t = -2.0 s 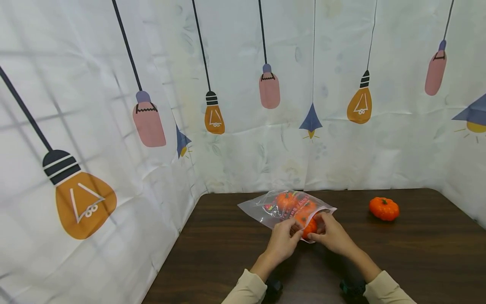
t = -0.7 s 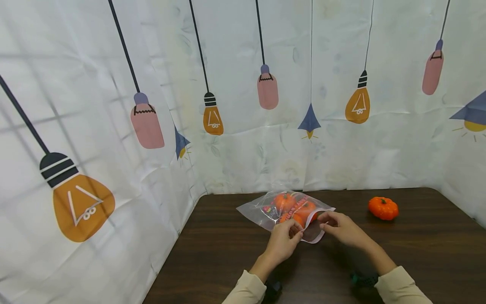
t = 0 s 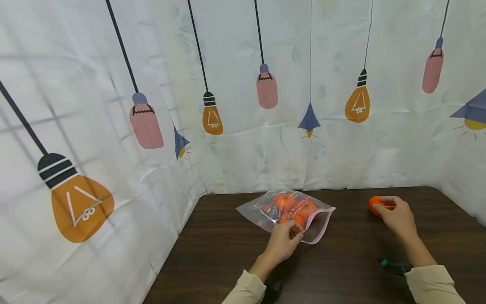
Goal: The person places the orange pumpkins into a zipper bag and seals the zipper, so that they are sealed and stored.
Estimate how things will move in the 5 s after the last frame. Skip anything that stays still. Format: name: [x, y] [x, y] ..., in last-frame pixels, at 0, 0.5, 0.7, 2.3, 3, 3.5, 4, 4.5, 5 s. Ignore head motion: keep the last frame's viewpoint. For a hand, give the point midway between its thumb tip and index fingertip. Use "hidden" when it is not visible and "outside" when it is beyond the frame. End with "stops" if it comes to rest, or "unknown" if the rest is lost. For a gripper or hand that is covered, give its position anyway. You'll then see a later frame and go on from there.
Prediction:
small orange pumpkin: [380, 206] [380, 206] [380, 206] [385, 207] [385, 214] [375, 216] [351, 217] [334, 223] [324, 229]
right hand: [375, 203] [391, 208] [391, 210] [388, 209] [389, 213] [377, 216] [351, 217] [332, 225] [322, 230]

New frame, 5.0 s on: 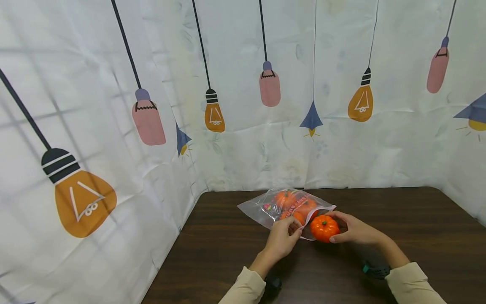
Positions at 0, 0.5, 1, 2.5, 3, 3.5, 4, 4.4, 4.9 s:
small orange pumpkin: [324, 228] [320, 228] [317, 228] [307, 229] [299, 222] [299, 222] [294, 221] [295, 222] [300, 223]
small orange pumpkin: [292, 218] [292, 218] [292, 218] [292, 218] [292, 218] [292, 218] [273, 211] [272, 214] [273, 217]
left hand: [296, 233] [296, 232] [297, 233] [299, 234] [299, 234] [300, 235] [302, 237] [307, 241] [309, 246]
right hand: [322, 228] [317, 228] [314, 229] [306, 231] [301, 231] [306, 227] [318, 213] [318, 215] [323, 217]

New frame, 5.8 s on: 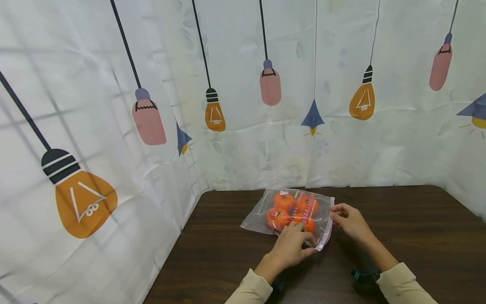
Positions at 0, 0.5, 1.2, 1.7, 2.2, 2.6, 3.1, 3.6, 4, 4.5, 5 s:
left hand: [311, 253] [312, 247] [311, 244] [310, 242] [309, 241] [309, 240] [308, 240] [307, 238] stops
right hand: [326, 215] [321, 220] [318, 239] [316, 241] [314, 239] [314, 239] [314, 239] [315, 238] [316, 236] [320, 234] [322, 232]

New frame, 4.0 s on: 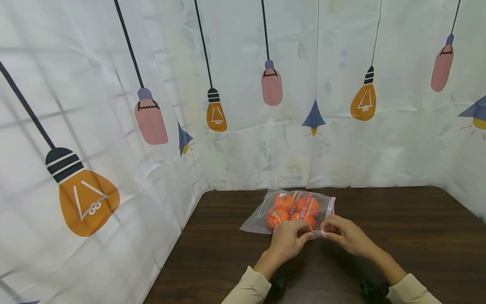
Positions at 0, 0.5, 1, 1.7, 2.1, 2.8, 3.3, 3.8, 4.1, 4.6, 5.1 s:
clear plastic zipper bag: [292, 212] [293, 213] [296, 213] [299, 214] [302, 214] [305, 213] [307, 212] stops
small orange pumpkin: [303, 220] [304, 222] [308, 223] [312, 227] [314, 228] [315, 226] [315, 225] stops
small orange pumpkin: [277, 219] [279, 219] [280, 220] [283, 218] [286, 216] [288, 214] [289, 213] [289, 211] stops
left hand: [308, 237] [307, 237] [306, 235] [304, 232] [301, 229] [298, 226] [298, 225] [296, 224] [295, 222] [293, 220] [291, 218]
right hand: [317, 236] [320, 235] [323, 233] [328, 231] [331, 229] [337, 227] [343, 226] [347, 226] [348, 225] [351, 224] [354, 224]

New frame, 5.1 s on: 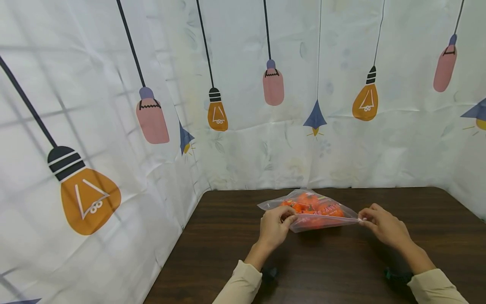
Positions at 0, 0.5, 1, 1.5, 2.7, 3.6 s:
left hand: [292, 218] [290, 217] [289, 217] [290, 217] [303, 242] unknown

